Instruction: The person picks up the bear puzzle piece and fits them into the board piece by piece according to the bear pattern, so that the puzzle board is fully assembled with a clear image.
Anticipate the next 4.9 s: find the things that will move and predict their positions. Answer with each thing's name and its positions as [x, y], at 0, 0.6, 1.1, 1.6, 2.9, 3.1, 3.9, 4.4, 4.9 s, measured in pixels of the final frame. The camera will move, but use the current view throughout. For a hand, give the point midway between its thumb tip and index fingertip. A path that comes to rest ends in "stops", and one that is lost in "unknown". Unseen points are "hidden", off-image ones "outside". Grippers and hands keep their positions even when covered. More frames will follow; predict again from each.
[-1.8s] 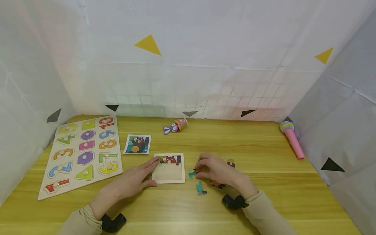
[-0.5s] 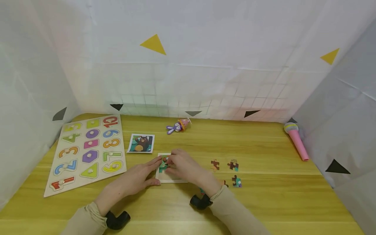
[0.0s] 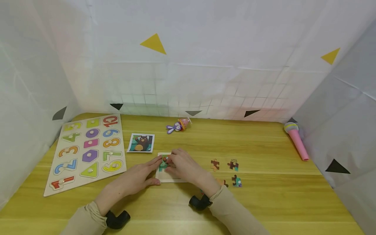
right hand: [170, 168] [169, 167] [170, 167] [170, 168] [198, 162] [207, 162] [221, 166] stops

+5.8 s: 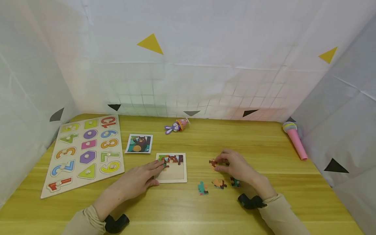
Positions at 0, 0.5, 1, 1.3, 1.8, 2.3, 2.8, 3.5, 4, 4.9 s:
brown and orange jigsaw piece: [213, 163] [213, 164] [205, 160] [196, 160] [179, 162] [168, 164] [168, 165] [171, 165] stops
right hand: [218, 167] [218, 166] [211, 162] [201, 162] [186, 163] [175, 165] stops

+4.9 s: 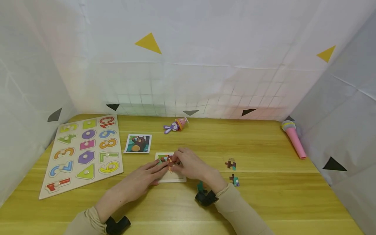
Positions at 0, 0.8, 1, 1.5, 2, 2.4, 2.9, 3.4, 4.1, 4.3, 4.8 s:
right hand: [176, 166] [177, 165] [176, 164] [174, 166] [175, 167] [176, 167] [180, 169] [202, 161] [235, 161] [236, 164] [236, 166]

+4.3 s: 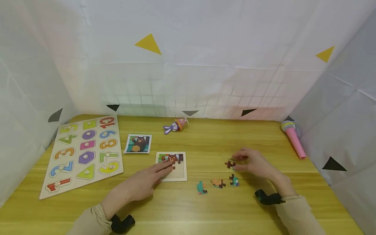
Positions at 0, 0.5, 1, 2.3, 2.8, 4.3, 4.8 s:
dark brown jigsaw piece with teal corner: [230, 164] [231, 164] [231, 163] [203, 158] [184, 162] [180, 164] [180, 164]
right hand: [236, 164] [235, 166] [236, 166] [207, 160] [188, 165] [184, 167] [185, 166]

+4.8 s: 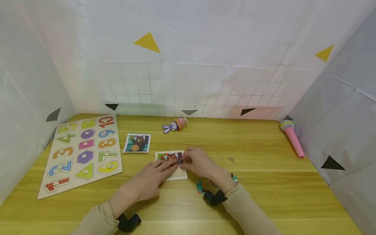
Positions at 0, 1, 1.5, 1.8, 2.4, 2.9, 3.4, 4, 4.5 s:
left hand: [173, 174] [173, 175] [173, 173] [164, 173] stops
right hand: [184, 165] [183, 166] [184, 166] [185, 167] [187, 166] [190, 166] [202, 171] [207, 182] [207, 187]

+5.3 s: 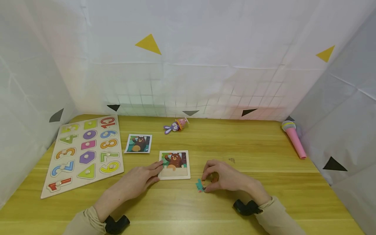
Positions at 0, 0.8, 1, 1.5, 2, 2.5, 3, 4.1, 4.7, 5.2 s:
teal corner jigsaw piece with pink spot: [200, 186] [200, 185] [200, 185] [197, 180] [175, 171] [165, 170] [165, 171] [166, 173] stops
right hand: [207, 187] [206, 188] [206, 188] [203, 182] [182, 175] [172, 174] [171, 172] [175, 170] [175, 165] [175, 162]

